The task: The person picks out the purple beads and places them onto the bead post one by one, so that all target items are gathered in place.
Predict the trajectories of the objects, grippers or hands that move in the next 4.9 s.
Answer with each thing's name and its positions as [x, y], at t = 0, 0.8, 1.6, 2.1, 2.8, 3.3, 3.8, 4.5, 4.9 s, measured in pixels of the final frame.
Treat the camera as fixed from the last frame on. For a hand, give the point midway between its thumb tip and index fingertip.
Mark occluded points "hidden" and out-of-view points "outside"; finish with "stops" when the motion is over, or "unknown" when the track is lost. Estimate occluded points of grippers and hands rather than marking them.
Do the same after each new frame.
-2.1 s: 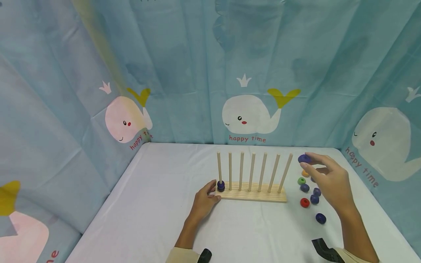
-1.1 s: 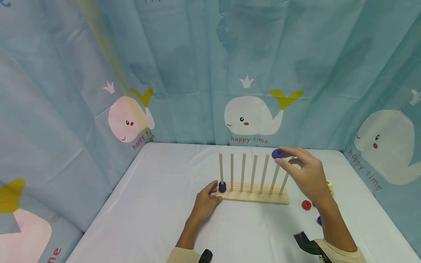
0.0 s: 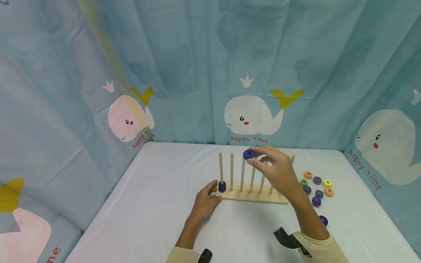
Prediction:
purple bead: [249, 154] [234, 154] [223, 153] [221, 151] [222, 181] stops
right hand: [246, 157] [230, 156] [219, 154] [218, 152] [221, 152] [237, 153] [259, 165] [285, 180] [297, 189]

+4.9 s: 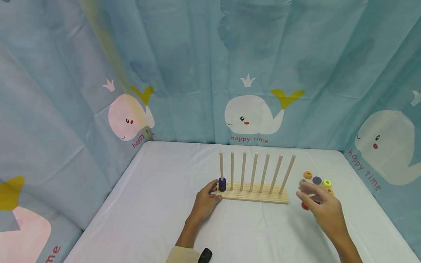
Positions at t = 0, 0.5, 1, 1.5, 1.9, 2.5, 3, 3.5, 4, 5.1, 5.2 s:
purple bead: [322, 220] [322, 220] [322, 220] [322, 220] [322, 220] [323, 220] [322, 218] [321, 214] [314, 206] [294, 186] [292, 184]
right hand: [297, 189] [311, 197] [320, 201] [320, 208] [319, 215] [318, 222] [317, 222] [315, 215] [309, 207] [289, 188] [287, 187]

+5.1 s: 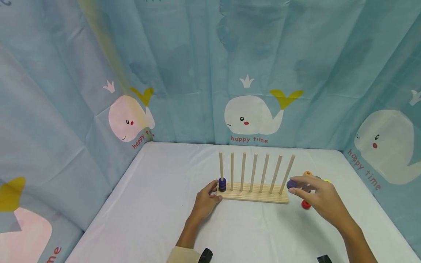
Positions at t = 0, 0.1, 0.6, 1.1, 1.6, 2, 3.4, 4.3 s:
purple bead: [292, 185] [290, 183] [280, 174] [269, 166] [254, 160] [246, 157] [226, 153] [222, 151]
right hand: [288, 188] [287, 186] [277, 178] [267, 169] [251, 163] [243, 160] [221, 154] [217, 152]

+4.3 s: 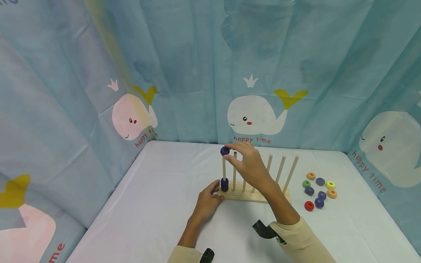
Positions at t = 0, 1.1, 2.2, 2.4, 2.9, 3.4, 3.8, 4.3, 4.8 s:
purple bead: [225, 151] [224, 177] stops
right hand: [221, 152] [235, 150] [288, 168] [297, 171] [318, 176] [326, 180] [325, 185] [325, 191] [322, 194]

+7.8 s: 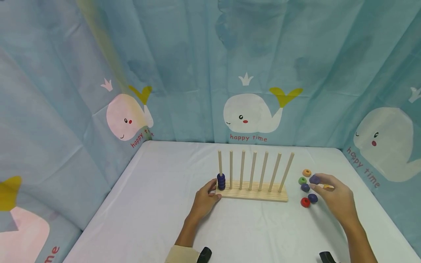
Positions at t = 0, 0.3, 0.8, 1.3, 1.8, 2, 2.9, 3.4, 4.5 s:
purple bead: [314, 180] [315, 173] [310, 162] [293, 152] [274, 150] [267, 150] [243, 150] [231, 151] [220, 149]
right hand: [312, 181] [312, 174] [308, 164] [291, 155] [272, 153] [265, 153] [239, 152] [228, 153] [217, 150]

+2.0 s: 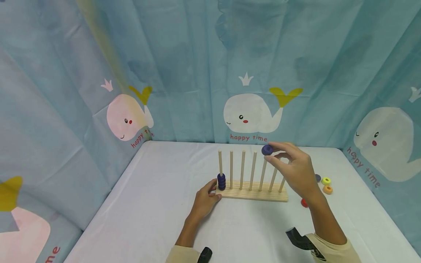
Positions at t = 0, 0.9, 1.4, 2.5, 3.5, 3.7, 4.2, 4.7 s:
purple bead: [267, 150] [243, 150] [232, 151] [221, 149] [221, 172] stops
right hand: [265, 153] [239, 152] [228, 154] [217, 150] [223, 149] [230, 149] [256, 153] [279, 165]

